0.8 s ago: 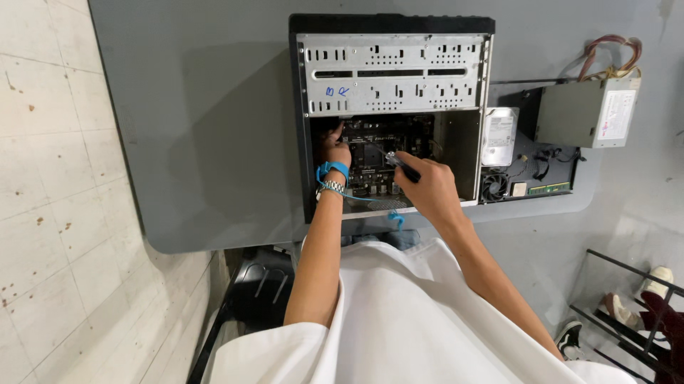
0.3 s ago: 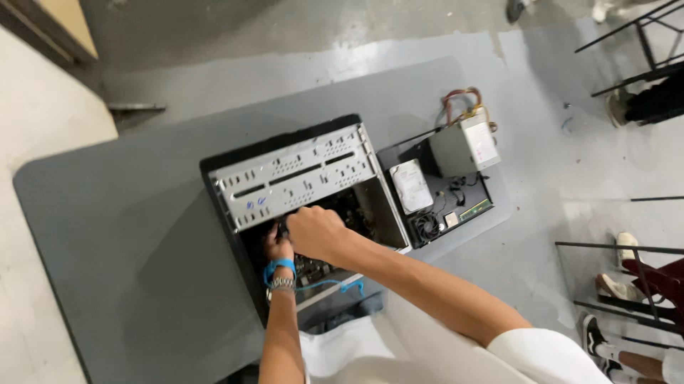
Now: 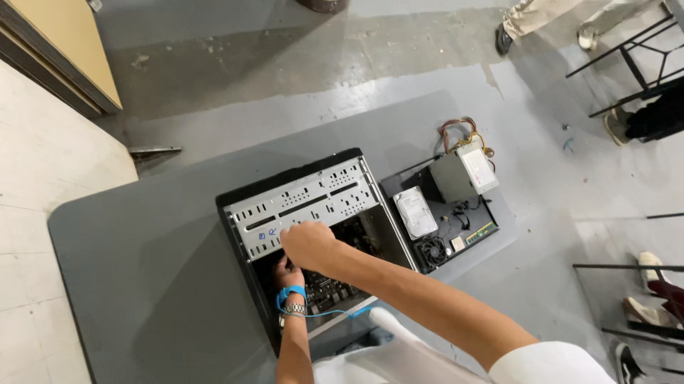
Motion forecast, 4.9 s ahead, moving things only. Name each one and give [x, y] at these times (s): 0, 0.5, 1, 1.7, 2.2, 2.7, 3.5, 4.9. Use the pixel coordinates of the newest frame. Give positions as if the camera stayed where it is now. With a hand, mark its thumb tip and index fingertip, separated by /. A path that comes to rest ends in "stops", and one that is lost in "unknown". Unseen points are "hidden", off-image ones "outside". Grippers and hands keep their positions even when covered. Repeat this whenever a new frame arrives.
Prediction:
screwdriver with clear and black handle: [289, 262] hidden hidden [284, 258] [285, 256] [286, 253] [281, 257] [301, 281]
left hand: [294, 262]/[285, 250] [295, 261]/[296, 262] [297, 257]/[299, 259] [295, 258]/[281, 248] [297, 252]/[286, 244] [300, 251]/[286, 241] [290, 254]/[279, 242] [300, 280]/[296, 282]
right hand: [296, 245]/[302, 251] [291, 265]/[300, 271] [298, 256]/[283, 248] [301, 256]/[291, 243] [299, 250]/[296, 250] [308, 249]/[298, 246] [291, 255]/[282, 245] unknown

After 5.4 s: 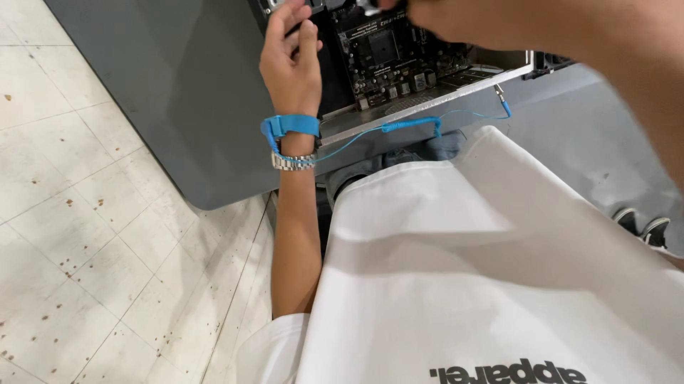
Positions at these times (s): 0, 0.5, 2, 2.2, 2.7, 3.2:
screwdriver with clear and black handle: [425, 19] [525, 29] [544, 49] [527, 55] [523, 55] [518, 54]
left hand: [308, 32]/[301, 8] [333, 4]/[334, 9] [390, 41]/[403, 40] [397, 38]/[407, 53] [425, 77]/[424, 79] [427, 74]/[416, 87]

